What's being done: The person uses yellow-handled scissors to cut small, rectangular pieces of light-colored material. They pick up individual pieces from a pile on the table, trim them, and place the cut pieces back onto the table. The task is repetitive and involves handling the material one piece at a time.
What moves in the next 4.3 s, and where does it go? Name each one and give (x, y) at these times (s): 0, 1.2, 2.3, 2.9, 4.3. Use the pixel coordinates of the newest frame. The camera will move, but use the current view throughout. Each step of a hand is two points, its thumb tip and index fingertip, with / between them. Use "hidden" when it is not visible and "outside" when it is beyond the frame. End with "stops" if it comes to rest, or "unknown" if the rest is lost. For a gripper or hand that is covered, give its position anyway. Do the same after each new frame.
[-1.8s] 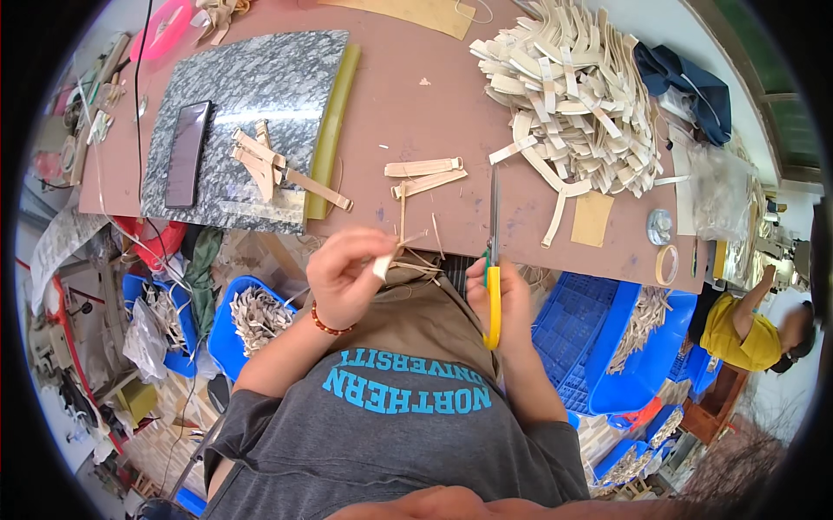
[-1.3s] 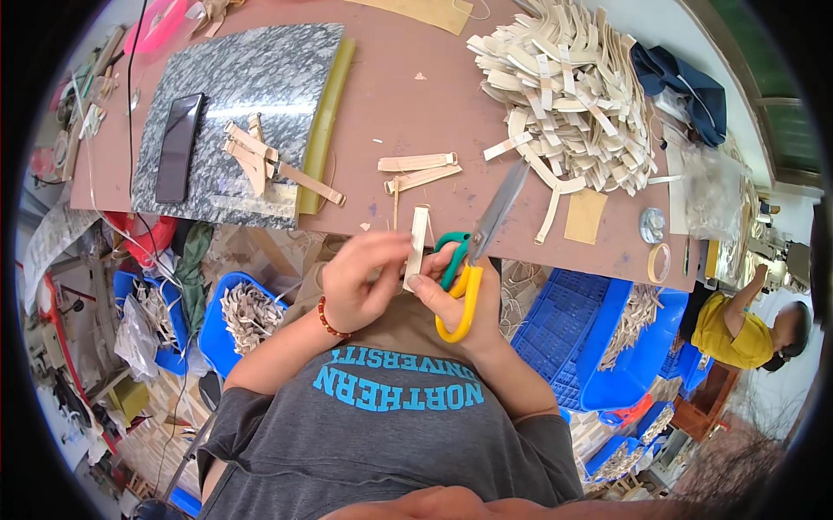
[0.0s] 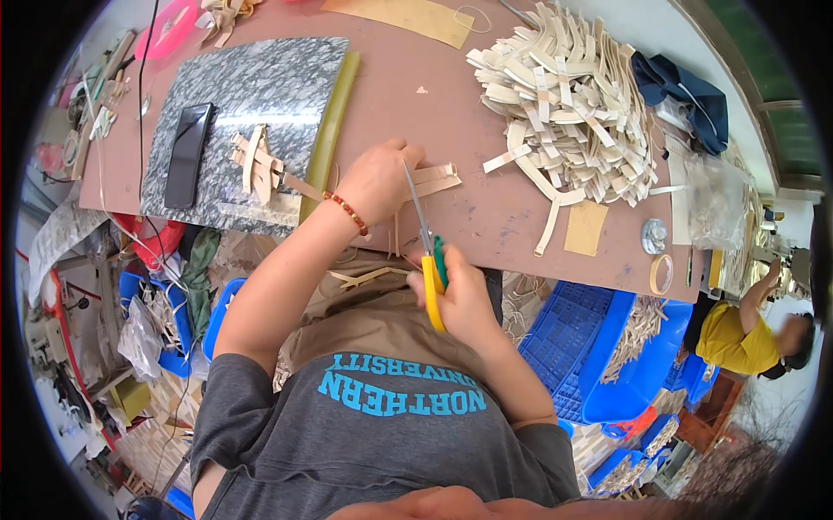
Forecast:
yellow and green handled scissors: (429, 252) (451, 284) (449, 283) (448, 279) (459, 279)
beige strap with buckle: (427, 173) (379, 220) (381, 224) (385, 235) (402, 261)
left hand: (406, 173)/(412, 164) (388, 240)/(378, 214) (390, 245)/(379, 215) (394, 249)/(390, 215) (385, 247)/(385, 217)
right hand: (412, 277)/(425, 260) (436, 330)/(476, 285) (434, 321)/(474, 292) stops

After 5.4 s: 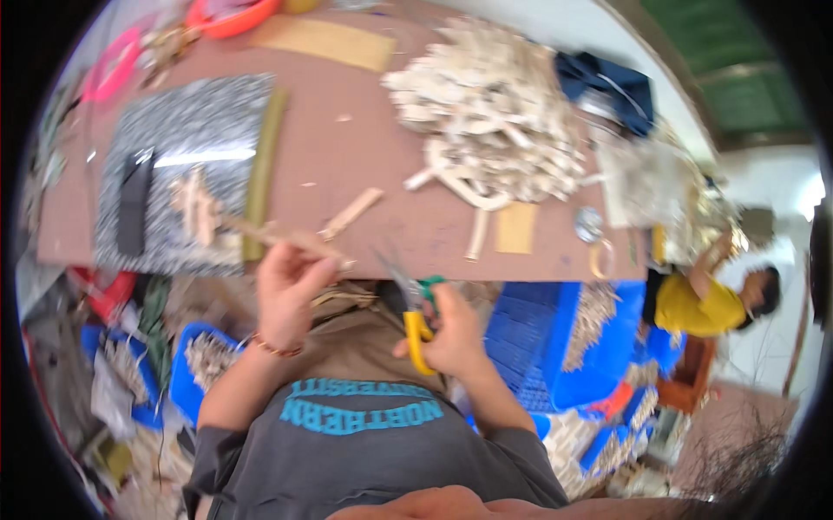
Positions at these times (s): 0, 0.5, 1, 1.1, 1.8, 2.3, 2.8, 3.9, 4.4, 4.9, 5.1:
yellow and green handled scissors: (414, 296) (400, 300) (400, 303) (399, 303) (394, 301) (393, 299) (391, 299) (387, 298) (385, 296) (424, 244) (422, 245)
beige strap with buckle: (307, 243) (315, 254) (317, 254) (317, 254) (316, 254) (313, 254) (322, 259) (345, 281) (345, 283) (350, 310) (354, 305)
left hand: (330, 262)/(322, 247) (336, 278)/(320, 246) (340, 284)/(327, 252) (340, 285)/(327, 252) (340, 283)/(325, 252) (337, 282)/(324, 252) (314, 263)/(307, 237) (339, 285)/(332, 261) (343, 287)/(335, 263) (343, 324)/(342, 318) (317, 291)/(320, 277)
right hand: (390, 348)/(425, 296) (391, 343)/(422, 302) (391, 339)/(424, 308) (390, 339)/(424, 308) (379, 345)/(418, 304) (384, 335)/(420, 308) (386, 329)/(419, 309) (377, 334)/(414, 308) (374, 332)/(409, 308) (375, 277)/(390, 263) (372, 280)/(392, 265)

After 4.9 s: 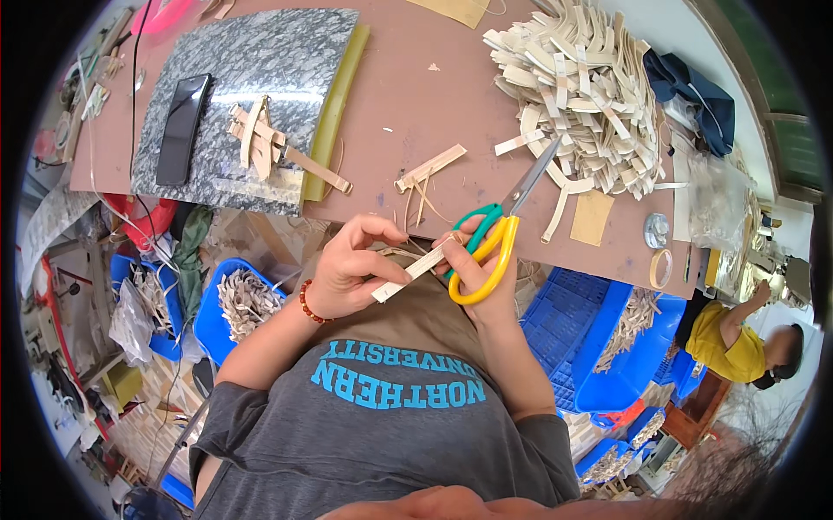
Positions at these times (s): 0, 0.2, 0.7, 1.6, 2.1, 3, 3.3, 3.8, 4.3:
yellow and green handled scissors: (505, 214) (504, 216) (503, 218) (425, 277) (426, 281) (431, 278) stops
beige strap with buckle: (414, 270) (419, 266) (397, 232) (393, 216) (400, 223) (399, 227) (395, 220) (400, 228) (392, 226)
left hand: (403, 284)/(404, 279) (380, 244)/(386, 230) (379, 246)/(382, 210) (381, 221)/(384, 199) (388, 230)/(383, 200) (385, 229)/(384, 198) (382, 225)/(383, 187) (387, 233)/(390, 190) (382, 230)/(385, 184)
right hand: (448, 240)/(464, 228) (444, 243)/(467, 230) (459, 239)/(476, 227) (419, 319)/(412, 300) (419, 322)/(412, 307) (414, 316)/(422, 308) (414, 318)/(419, 305) (411, 320)/(419, 303) (408, 313)/(420, 302)

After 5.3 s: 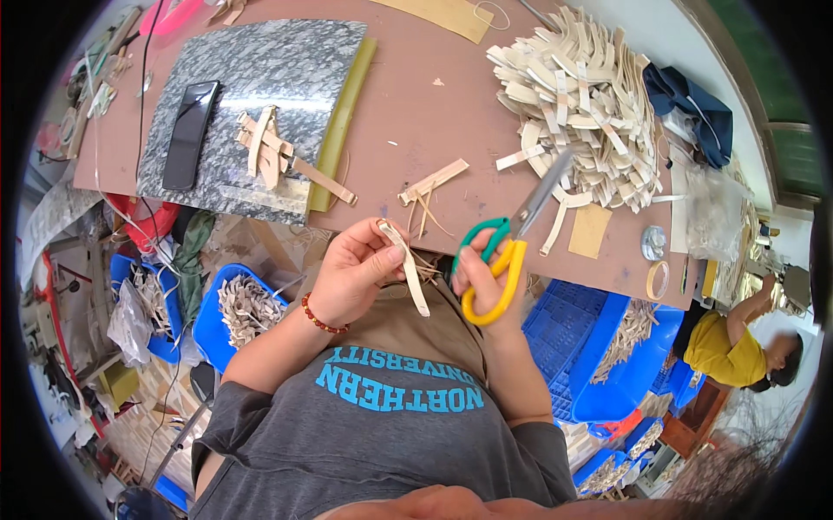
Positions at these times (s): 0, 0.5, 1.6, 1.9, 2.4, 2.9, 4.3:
yellow and green handled scissors: (515, 234) (439, 302) (442, 306) (441, 306) (476, 265) (466, 305) (464, 280)
beige strap with buckle: (409, 266) (406, 249) (405, 252) (405, 253) (332, 194) (263, 139) (263, 139)
beige strap with buckle: (435, 181) (435, 181) (435, 181) (435, 181) (435, 181) (430, 191) (402, 223)
left hand: (398, 253)/(401, 239) (392, 244)/(384, 217) (392, 250)/(379, 223) (391, 251)/(379, 223) (312, 142)/(313, 105) (431, 191)/(428, 181) (412, 248)/(408, 211)
right hand: (459, 257)/(468, 247) (432, 344)/(436, 327) (428, 346)/(437, 335) (427, 346)/(436, 336) (463, 296)/(496, 293) (452, 340)/(480, 314) (443, 312)/(489, 290)

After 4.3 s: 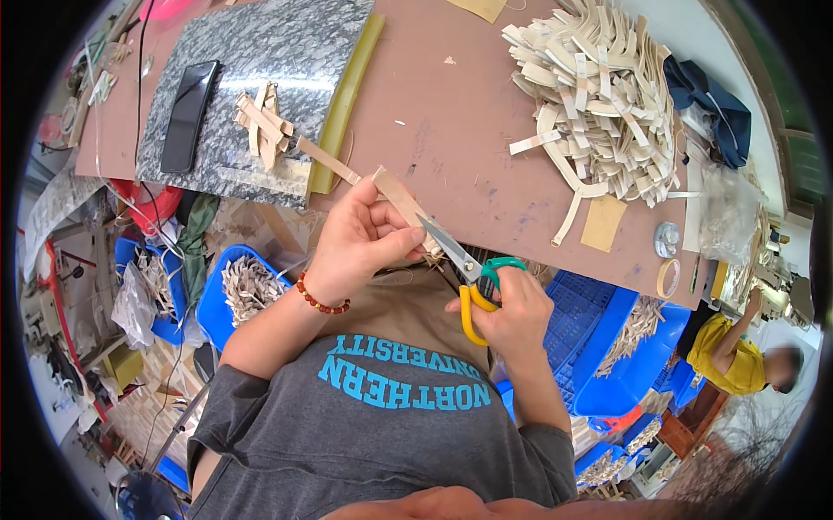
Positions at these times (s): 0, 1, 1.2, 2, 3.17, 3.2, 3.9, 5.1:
yellow and green handled scissors: (471, 269) (463, 263) (463, 265) (460, 264) (507, 218) (506, 220) (509, 279) (487, 271)
beige strap with buckle: (406, 208) (421, 229) (421, 230) (431, 245) (434, 249) (433, 246) (402, 261) (414, 197)
left hand: (417, 235)/(413, 195) (407, 222)/(397, 193) (408, 223)/(398, 193) (422, 237)/(414, 208) (436, 259)/(444, 249) (435, 256)/(443, 248) (409, 271)/(423, 264) (411, 203)/(416, 181)
right hand: (448, 302)/(497, 280) (439, 292)/(488, 270) (439, 297)/(487, 277) (433, 298)/(482, 287) (460, 248)/(483, 231) (458, 249)/(485, 232) (517, 295)/(548, 274) (451, 318)/(489, 281)

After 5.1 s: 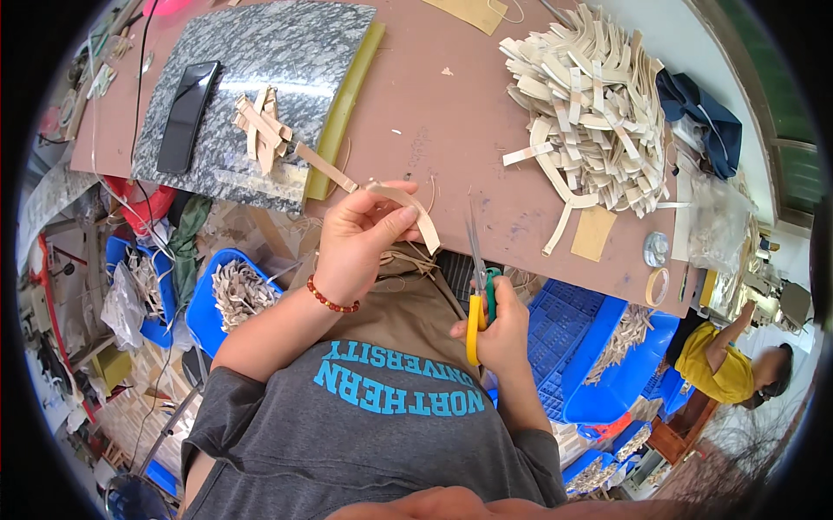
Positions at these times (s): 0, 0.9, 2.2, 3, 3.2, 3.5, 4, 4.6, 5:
yellow and green handled scissors: (479, 279) (464, 282) (460, 279) (459, 277) (461, 279) (463, 276) (459, 291) (460, 278) (462, 275)
beige strap with buckle: (411, 205) (398, 212) (400, 221) (402, 223) (403, 225) (405, 226) (412, 237) (408, 236) (416, 244)
left hand: (407, 211)/(412, 190) (401, 225)/(389, 196) (398, 231)/(387, 208) (402, 235)/(388, 211) (400, 231)/(393, 200) (392, 226)/(387, 195) (398, 231)/(387, 200) (390, 223)/(383, 196) (398, 233)/(389, 205)
right hand: (444, 325)/(481, 290) (440, 326)/(488, 285) (442, 311)/(485, 296) (436, 314)/(483, 289) (440, 311)/(486, 287) (443, 308)/(489, 293) (447, 332)/(463, 312) (448, 317)/(479, 293) (444, 309)/(488, 279)

